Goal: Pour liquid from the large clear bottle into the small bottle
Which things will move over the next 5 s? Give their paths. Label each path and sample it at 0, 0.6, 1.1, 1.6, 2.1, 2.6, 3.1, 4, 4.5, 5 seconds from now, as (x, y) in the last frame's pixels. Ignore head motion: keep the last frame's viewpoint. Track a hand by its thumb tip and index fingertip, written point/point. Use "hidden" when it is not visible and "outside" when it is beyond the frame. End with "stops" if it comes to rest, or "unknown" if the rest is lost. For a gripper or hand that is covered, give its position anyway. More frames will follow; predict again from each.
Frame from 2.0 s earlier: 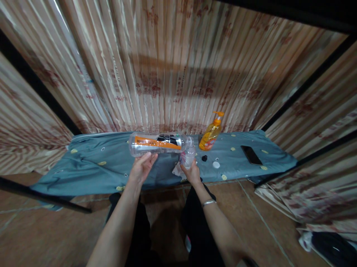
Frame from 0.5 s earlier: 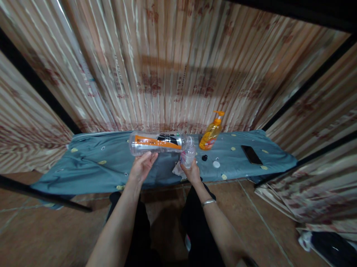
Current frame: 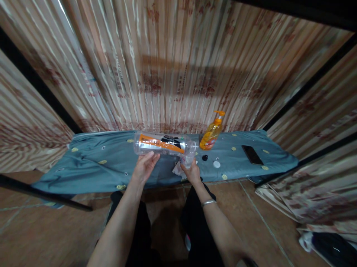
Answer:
large clear bottle with orange label: (164, 145) (164, 147) (160, 147) (156, 145) (159, 142) (159, 143) (159, 143) stops
left hand: (153, 153)/(150, 150) (151, 151)/(156, 148) (148, 149)/(152, 147) (146, 149)/(148, 145) (149, 147)/(150, 143) (151, 146)/(153, 142) (150, 146)/(152, 143) (148, 147)/(149, 145) stops

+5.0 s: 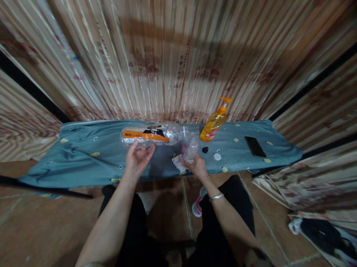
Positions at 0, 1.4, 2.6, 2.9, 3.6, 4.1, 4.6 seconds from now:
large clear bottle with orange label: (151, 135) (148, 136) (143, 135) (144, 136) (151, 134) stops
small clear bottle with pink label: (190, 148) (192, 150) (189, 145) (188, 144) (187, 145) (185, 143) (184, 143)

